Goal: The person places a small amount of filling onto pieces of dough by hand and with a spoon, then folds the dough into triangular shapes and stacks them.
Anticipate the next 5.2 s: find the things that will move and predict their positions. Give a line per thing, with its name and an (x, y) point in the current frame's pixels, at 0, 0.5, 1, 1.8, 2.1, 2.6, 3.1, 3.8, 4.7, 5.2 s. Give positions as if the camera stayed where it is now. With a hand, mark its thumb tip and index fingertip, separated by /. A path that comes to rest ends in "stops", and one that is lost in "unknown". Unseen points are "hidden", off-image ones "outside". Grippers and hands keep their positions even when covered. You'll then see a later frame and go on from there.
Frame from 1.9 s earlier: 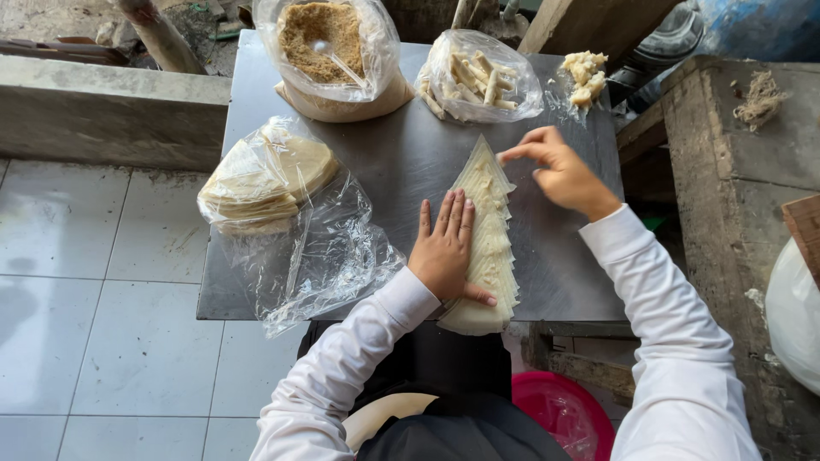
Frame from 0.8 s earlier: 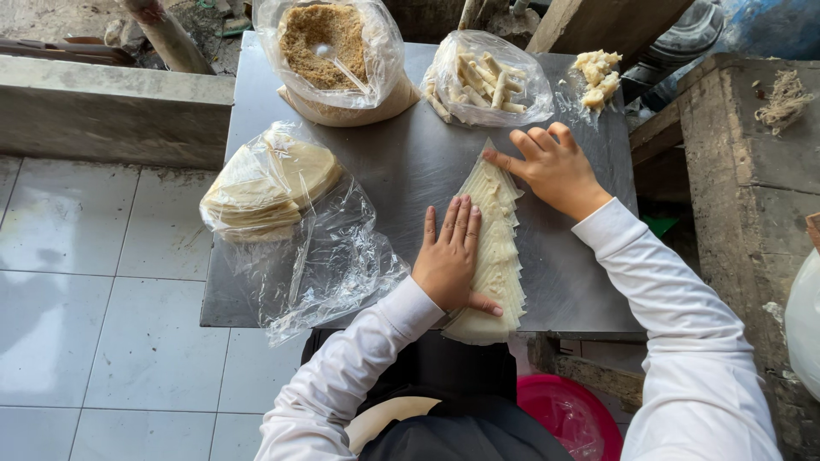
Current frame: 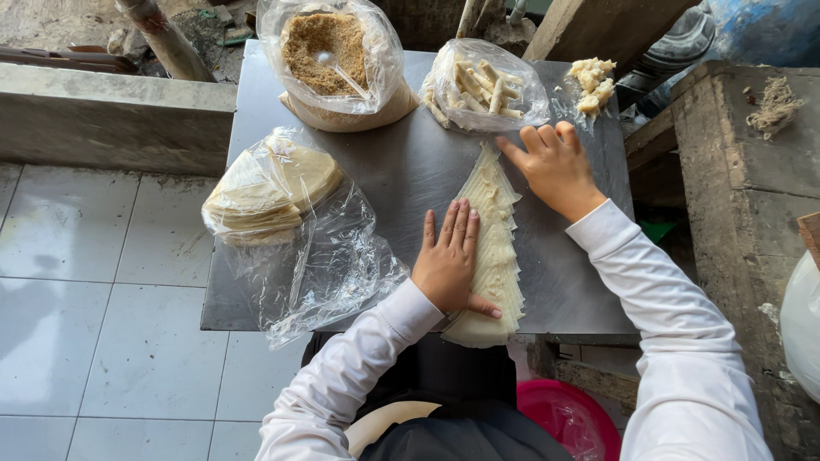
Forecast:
right hand: (521, 152)/(496, 144) (514, 150)/(488, 143) (522, 163)/(497, 153) (536, 210)/(505, 202) (534, 210)/(506, 199) (515, 210)/(493, 202) (531, 192)/(500, 178) (531, 188)/(501, 182) (532, 190)/(502, 188) (524, 193)/(492, 193)

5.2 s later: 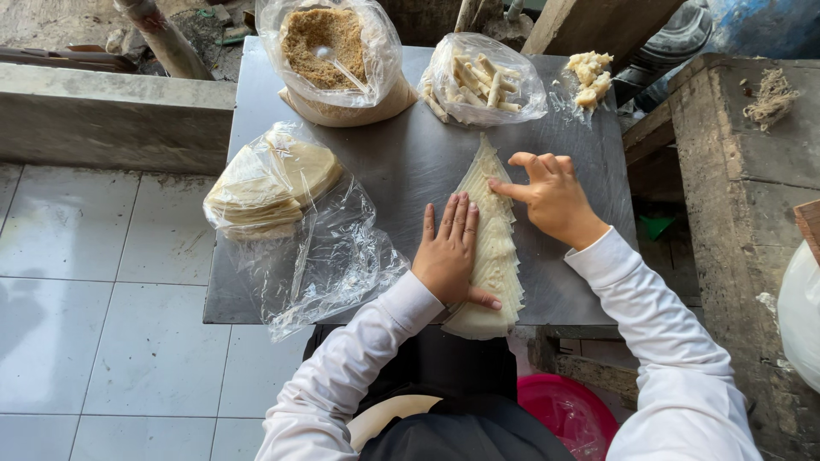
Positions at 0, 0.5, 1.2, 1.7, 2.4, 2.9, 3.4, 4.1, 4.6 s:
small stack of triangular dough wrappers: hidden hidden hidden (472, 325) (501, 270) (523, 222) (478, 164) (411, 211) (411, 209)
left hand: (499, 313)/(467, 205) (498, 314)/(467, 206) (484, 267)/(467, 215) (369, 323)/(357, 292) (326, 374)/(352, 348) (469, 368)/(481, 340) (460, 374)/(473, 343) (366, 253)/(362, 219) (359, 287)/(355, 248)
right hand: (525, 186)/(493, 187) (626, 139)/(609, 118) (516, 339)/(548, 329) (489, 350)/(471, 345) (508, 318)/(508, 280) (531, 250)/(529, 210) (479, 176)/(474, 134) (419, 229)/(387, 192) (505, 183)/(479, 147)

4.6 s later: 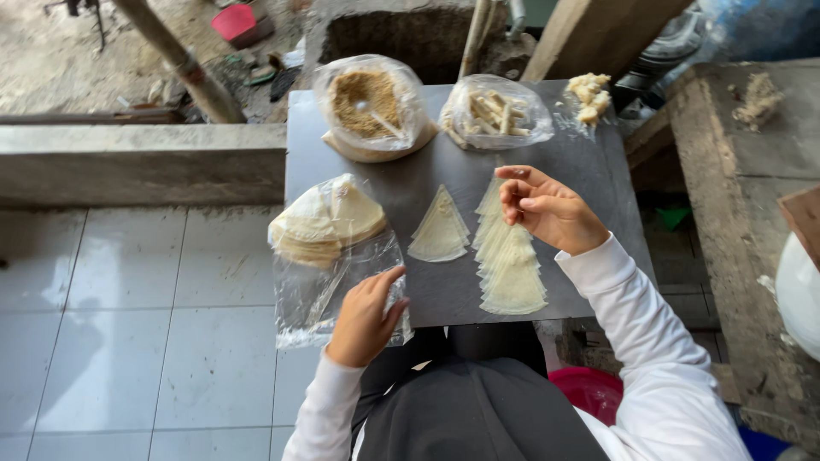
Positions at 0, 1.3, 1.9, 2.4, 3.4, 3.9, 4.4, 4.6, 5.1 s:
small clear plastic spoon: (378, 118) (378, 118) (378, 118) (378, 118) (378, 118) (378, 118) (378, 118) (378, 118) (363, 124)
left hand: (405, 300)/(399, 267) (330, 273)/(310, 248) (390, 259)/(382, 229) (428, 299)/(426, 270) (420, 301)/(419, 273) (409, 297)/(410, 272) (407, 278)/(404, 247) (412, 266)/(398, 235) (404, 261)/(397, 234)
right hand: (527, 202)/(501, 173) (686, 67)/(621, 89) (681, 285)/(701, 262) (716, 328)/(736, 324) (723, 331)/(737, 323) (696, 326)/(720, 319) (645, 330)/(716, 332) (655, 311)/(685, 313) (368, 151)/(365, 138)

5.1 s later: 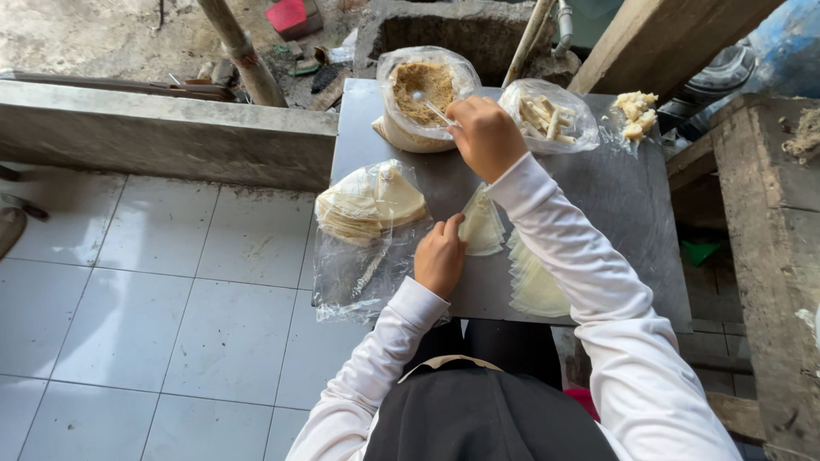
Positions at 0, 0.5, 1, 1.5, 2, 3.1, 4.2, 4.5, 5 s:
small clear plastic spoon: (434, 109) (441, 90) (443, 94) (457, 95) (508, 209) (504, 245) (437, 103) stops
right hand: (452, 129)/(453, 116) (461, 98)/(459, 95) (466, 90)/(462, 88) (494, 100)/(488, 98) (552, 212)/(543, 208) (554, 256)/(538, 248) (496, 242)/(508, 233) (493, 247)/(504, 244) (491, 243)/(497, 238)

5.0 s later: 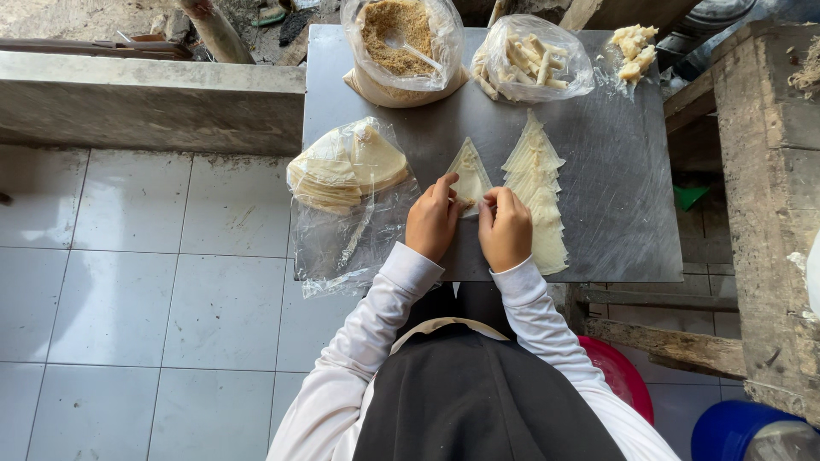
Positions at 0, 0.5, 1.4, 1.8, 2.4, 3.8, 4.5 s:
left hand: (459, 201)/(454, 175) (453, 206)/(451, 178) (460, 201)/(474, 169) (464, 195)/(469, 165) (464, 194)/(465, 170) (456, 174)/(456, 154) (459, 171)/(446, 140)
right hand: (482, 204)/(488, 198) (467, 210)/(465, 200) (471, 218)/(467, 199) (469, 191)/(472, 183) (475, 196)/(478, 189) (471, 179)/(476, 172) (472, 171)/(487, 160)

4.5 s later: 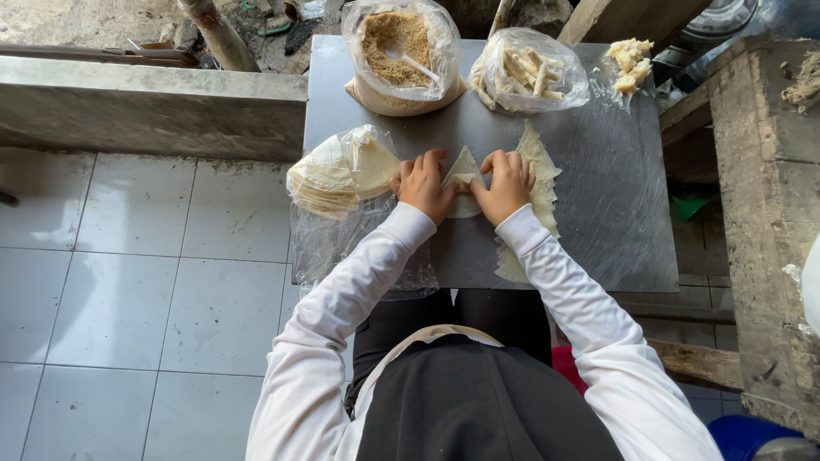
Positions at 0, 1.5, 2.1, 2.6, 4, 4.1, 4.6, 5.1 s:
small clear plastic spoon: (413, 63) (413, 63) (413, 63) (413, 63) (412, 40) (411, 44) (414, 65) (420, 54)
single triangular dough wrapper: (463, 178) (465, 165) (465, 156) (495, 164) hidden hidden hidden hidden
left hand: (456, 183)/(443, 152) (454, 174)/(460, 149) (453, 155)/(453, 134) (486, 167)/(483, 131) (437, 202)/(435, 177) (437, 205)/(432, 176) (435, 204)/(432, 178) (443, 207)/(431, 175)
right hand: (468, 183)/(484, 173) (504, 181)/(483, 165) (477, 218)/(464, 202) (508, 162)/(512, 152) (432, 56)/(427, 50) (433, 59)/(428, 54) (433, 70)/(431, 67) (451, 60)/(449, 58)

